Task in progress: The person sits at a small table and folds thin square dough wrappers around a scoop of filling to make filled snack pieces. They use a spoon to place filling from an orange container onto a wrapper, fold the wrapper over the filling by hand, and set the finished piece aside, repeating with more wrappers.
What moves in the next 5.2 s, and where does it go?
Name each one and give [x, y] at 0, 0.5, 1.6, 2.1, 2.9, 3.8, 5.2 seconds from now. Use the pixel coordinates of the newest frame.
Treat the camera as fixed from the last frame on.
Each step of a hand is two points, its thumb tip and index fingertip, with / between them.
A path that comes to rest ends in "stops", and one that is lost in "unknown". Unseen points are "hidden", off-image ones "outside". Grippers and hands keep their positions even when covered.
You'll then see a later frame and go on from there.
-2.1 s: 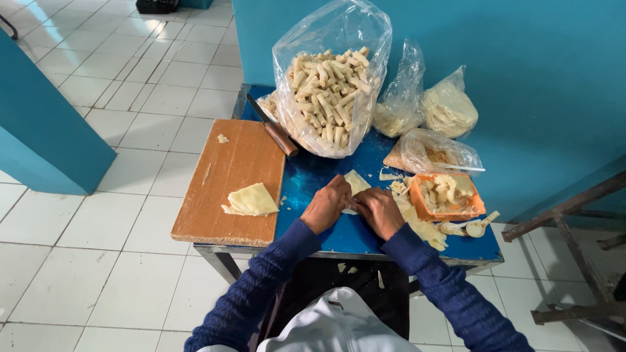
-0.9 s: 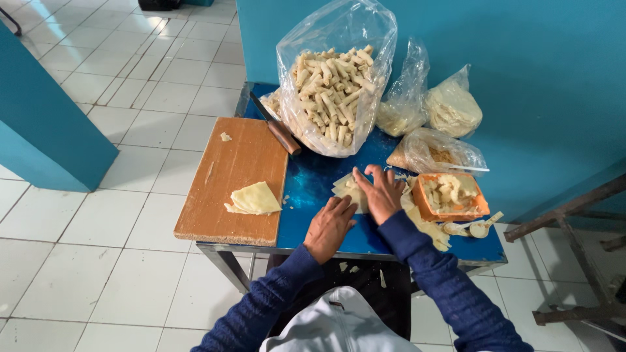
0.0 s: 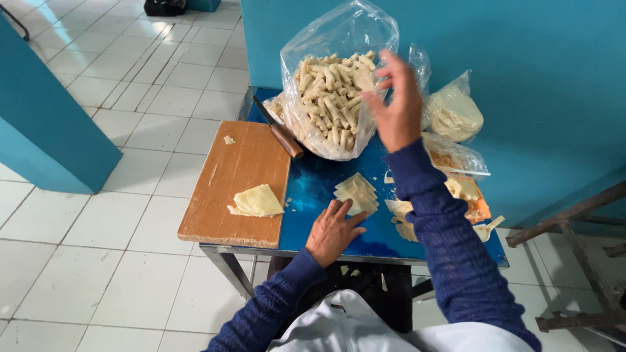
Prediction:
small white plastic spoon: [469, 172] [456, 171] [462, 162] [374, 197] [377, 198] [466, 171] [466, 171]
left hand: [364, 232]/[366, 213] [362, 234]/[365, 217] [341, 204]/[341, 201] [343, 204]/[339, 192] [349, 207]/[347, 194] [347, 205]/[349, 194] [352, 202]/[353, 201]
right hand: [363, 93]/[384, 55] [471, 159]/[468, 160] [481, 163]/[478, 159] [391, 194]/[387, 193] [395, 197]/[393, 196] [388, 210]/[383, 201] [363, 200]/[364, 193]

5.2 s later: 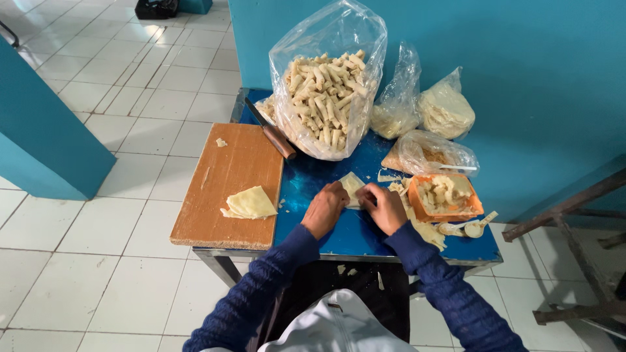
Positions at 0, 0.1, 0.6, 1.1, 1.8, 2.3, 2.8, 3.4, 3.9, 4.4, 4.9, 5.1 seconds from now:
small white plastic spoon: [460, 167] [460, 167] [460, 167] [460, 167] [460, 167] [460, 167] [460, 167] [460, 167] [445, 167] [448, 166] [453, 157] [427, 160]
dough wrapper for a filled roll: [352, 195] [351, 196] [350, 198] [350, 199] [350, 198] [353, 189] [351, 182] hidden hidden hidden hidden hidden
left hand: [348, 201]/[348, 200] [347, 197]/[349, 197] [352, 205]/[347, 201] [350, 201]/[348, 195] [350, 195]/[348, 192] [352, 223]/[350, 204] [361, 228]/[357, 205] [363, 226]/[361, 206] [336, 202]/[330, 190] [335, 200]/[329, 191] [335, 196]/[334, 194] [339, 195]/[336, 192]
right hand: [358, 199]/[359, 192] [356, 197]/[357, 193] [353, 205]/[354, 199] [353, 200]/[354, 195] [352, 200]/[354, 194] [359, 194]/[348, 181] [349, 183]/[342, 159] [376, 64]/[377, 50] [450, 153]/[447, 154] [457, 154]/[451, 159] [466, 159]/[462, 155] [442, 162]/[438, 157]

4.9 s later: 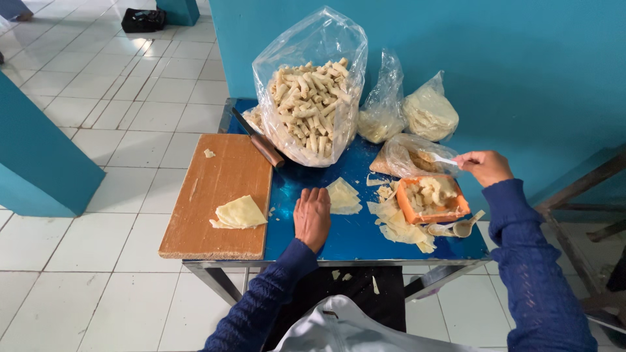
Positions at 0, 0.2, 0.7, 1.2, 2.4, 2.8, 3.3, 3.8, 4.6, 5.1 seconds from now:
small white plastic spoon: [440, 158] [416, 162] [358, 198] [355, 201] [447, 170] stops
left hand: [327, 202]/[325, 200] [330, 201]/[327, 198] [333, 203]/[328, 190] [336, 202]/[332, 190] [341, 215]/[339, 200] [342, 214]/[341, 201] [338, 193]/[340, 194] [341, 197]/[340, 195] [344, 194]/[339, 193] [346, 192]/[343, 189]
right hand: [453, 159]/[449, 156] [430, 164]/[426, 159] [374, 197]/[370, 198] [381, 203]/[372, 200] [355, 208]/[350, 203] [352, 201]/[352, 201] [348, 199]/[343, 196] [344, 203]/[345, 198] [368, 201]/[365, 195] [342, 200]/[346, 194]

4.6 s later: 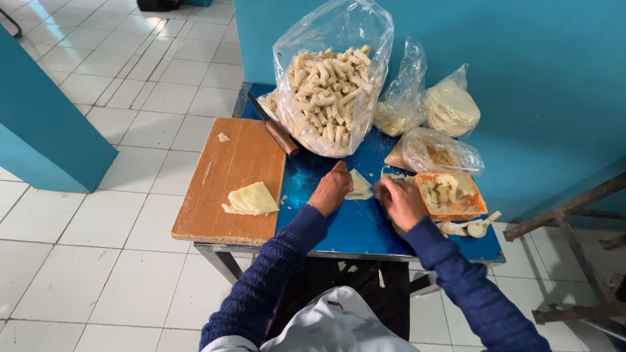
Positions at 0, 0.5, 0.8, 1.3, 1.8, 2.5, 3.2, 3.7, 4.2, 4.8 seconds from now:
dough wrapper for a filled roll: [358, 192] [353, 189] [354, 189] [354, 182] [356, 177] [364, 184] hidden hidden hidden hidden
dough wrapper for a filled roll: hidden hidden hidden hidden [356, 192] [356, 192] [350, 187] [341, 186] [351, 185] [352, 186]
left hand: [354, 187]/[350, 185] [357, 184]/[354, 181] [349, 193]/[350, 184] [344, 203]/[349, 190] [349, 210]/[354, 194] [362, 180]/[360, 177] [343, 178]/[339, 173] [343, 192]/[330, 179] [345, 192]/[327, 178] [344, 187]/[335, 183]
right hand: [379, 195]/[376, 188] [352, 192]/[357, 187] [358, 189]/[357, 185] [362, 182]/[351, 172] [352, 178]/[347, 155] [374, 185]/[371, 167] [340, 175]/[335, 153] [335, 184]/[339, 161] [366, 177]/[365, 163] [362, 187]/[370, 181]

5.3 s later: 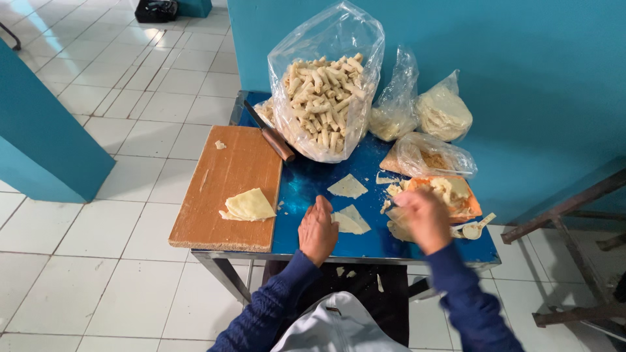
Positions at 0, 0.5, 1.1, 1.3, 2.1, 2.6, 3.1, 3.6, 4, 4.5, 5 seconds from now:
small white plastic spoon: [457, 172] [449, 172] [446, 167] [444, 168] [434, 171] [366, 218] [389, 209] [420, 187] [445, 170] stops
left hand: [336, 223]/[328, 207] [334, 223]/[325, 209] [334, 222]/[327, 209] [334, 223]/[327, 210] [336, 220]/[328, 210] [335, 219]/[328, 210] [340, 219]/[335, 210] [344, 230]/[339, 214] [343, 227]/[342, 215] [342, 227]/[344, 219] [342, 226]/[345, 220]
right hand: [406, 200]/[400, 194] [462, 165]/[456, 167] [453, 161]/[456, 162] [450, 163]/[451, 161] [459, 177]/[455, 172] [386, 218]/[385, 215] [418, 216]/[417, 214] [418, 180]/[415, 180] [370, 226]/[375, 224] [359, 236]/[357, 215] [356, 235]/[355, 213]

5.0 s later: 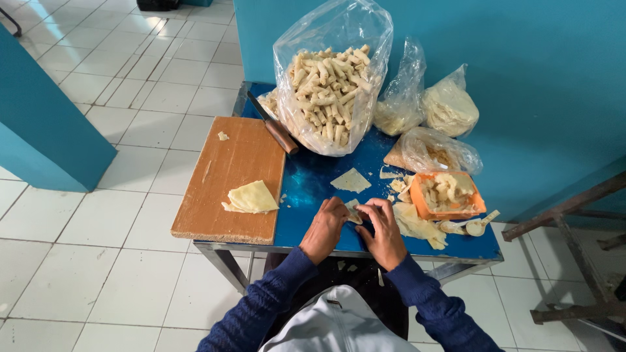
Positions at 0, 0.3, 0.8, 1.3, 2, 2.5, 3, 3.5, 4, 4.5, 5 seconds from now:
dough wrapper for a filled roll: [353, 212] [352, 213] [353, 209] [353, 208] [351, 208] [352, 205] [350, 197] [351, 116] hidden hidden hidden
stack of folded dough wrappers: [252, 198] [252, 198] [252, 198] [252, 198] [252, 198] [252, 198] [252, 198] [256, 196] [259, 195] [288, 189] [323, 205]
left hand: [343, 220]/[347, 214] [345, 227]/[347, 214] [346, 208]/[349, 208] [347, 213]/[346, 210] [345, 211]/[344, 205] [346, 208]/[347, 199] [331, 194]/[340, 185] [254, 198]/[239, 187] [257, 197]/[245, 184] [285, 184]/[286, 175] [330, 205]/[320, 187]
right hand: [358, 229]/[357, 207] [358, 223]/[356, 206] [358, 213]/[358, 208] [354, 217]/[356, 211] [353, 215]/[356, 210] [360, 210]/[359, 205] [361, 204]/[359, 197] [366, 127]/[367, 119] [364, 179]/[368, 163] [296, 201]/[300, 189] [341, 207]/[338, 206]

